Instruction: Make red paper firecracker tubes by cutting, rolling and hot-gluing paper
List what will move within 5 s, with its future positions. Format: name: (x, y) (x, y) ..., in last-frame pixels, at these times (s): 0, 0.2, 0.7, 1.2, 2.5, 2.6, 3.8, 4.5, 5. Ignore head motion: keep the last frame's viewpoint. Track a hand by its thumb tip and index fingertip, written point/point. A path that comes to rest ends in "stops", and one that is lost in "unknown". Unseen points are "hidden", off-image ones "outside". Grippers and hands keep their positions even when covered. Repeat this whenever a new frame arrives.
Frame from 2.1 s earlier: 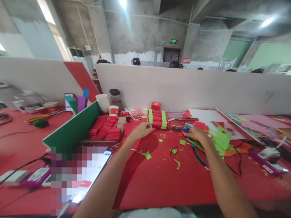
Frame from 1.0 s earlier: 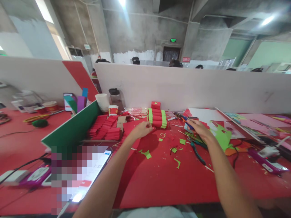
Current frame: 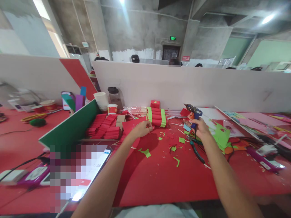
blue hot glue gun: (196, 112) (198, 111) (189, 117) (190, 118) (181, 114) (182, 115) (173, 128) stops
right hand: (189, 121)/(191, 117) (190, 119)/(191, 116) (186, 125)/(186, 124) (186, 127)/(191, 129) (180, 122)/(181, 126) (180, 121)/(182, 126) (169, 132)/(174, 133) stops

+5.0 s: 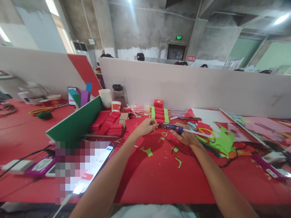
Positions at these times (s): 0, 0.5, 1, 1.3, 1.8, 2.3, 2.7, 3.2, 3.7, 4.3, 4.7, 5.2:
right hand: (171, 132)/(175, 133) (171, 132)/(175, 134) (171, 131)/(175, 134) (170, 132)/(174, 134) (171, 131)/(175, 134) (171, 131)/(175, 133) (170, 132)/(174, 133) (170, 132)/(174, 134) (171, 131)/(174, 133) (172, 130)/(174, 132) (174, 130)/(177, 136) (178, 134)/(178, 139)

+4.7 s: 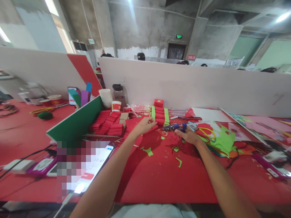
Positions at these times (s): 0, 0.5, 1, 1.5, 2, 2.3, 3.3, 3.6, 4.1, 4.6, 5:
blue hot glue gun: (179, 128) (180, 130) (186, 118) (188, 127) (187, 130) stops
red paper tube: (151, 130) (151, 130) (151, 130) (151, 130) (151, 130) (151, 130) (140, 130) (160, 125) (161, 123) stops
small green paper disc: hidden hidden hidden hidden hidden hidden hidden (144, 113) (159, 120) stops
left hand: (157, 123)/(155, 127) (158, 124)/(156, 127) (157, 123)/(155, 126) (155, 122)/(153, 125) (151, 122)/(149, 125) (147, 124)/(146, 126) (143, 113)/(142, 116) (148, 114)/(147, 117) (154, 119)/(155, 119) stops
right hand: (175, 130)/(177, 135) (179, 134)/(178, 138) (181, 126)/(184, 129) (189, 135)/(192, 133) (188, 136)/(191, 131) (179, 128)/(180, 126) (145, 136)/(142, 132) (158, 127)/(158, 120) (161, 126)/(161, 120) stops

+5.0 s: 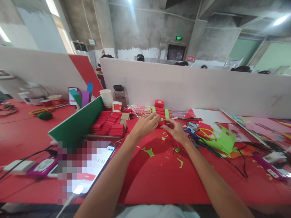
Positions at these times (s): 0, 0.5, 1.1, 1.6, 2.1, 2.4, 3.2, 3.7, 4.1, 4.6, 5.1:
left hand: (157, 121)/(157, 122) (157, 120)/(156, 120) (157, 122)/(157, 123) (157, 121)/(158, 121) (163, 121)/(162, 123) (165, 123)/(163, 122) (164, 122)/(163, 123) (165, 122)/(163, 122) (161, 117)/(160, 121) (163, 120)/(161, 122) (162, 119)/(159, 124)

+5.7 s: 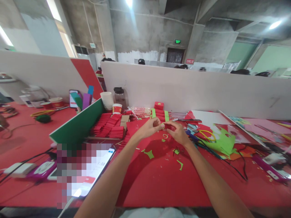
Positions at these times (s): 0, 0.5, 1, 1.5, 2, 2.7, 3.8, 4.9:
red paper tube: (166, 127) (167, 126) (167, 126) (167, 126) (167, 126) (167, 127) (167, 127) (169, 137)
left hand: (166, 126)/(161, 128) (164, 121)/(161, 127) (166, 125)/(162, 127) (166, 129)/(163, 126) (166, 129)/(163, 126) (165, 128)/(163, 126) (166, 129)/(163, 126) (151, 123)/(150, 123)

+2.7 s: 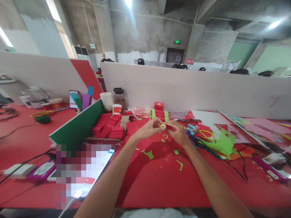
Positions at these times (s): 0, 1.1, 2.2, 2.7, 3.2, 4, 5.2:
red paper tube: (167, 127) (167, 127) (169, 137) (167, 135) (159, 127) (151, 132) hidden
left hand: (165, 128)/(163, 126) (166, 130)/(162, 127) (151, 123)/(150, 123) (156, 130)/(155, 130) (159, 135)/(158, 128) (149, 133)/(148, 131) (162, 133)/(161, 134)
right hand: (165, 129)/(162, 123) (166, 129)/(162, 123) (167, 125)/(165, 124) (167, 125)/(167, 124) (169, 125)/(170, 122) (192, 149)/(185, 143) (182, 137)/(182, 138)

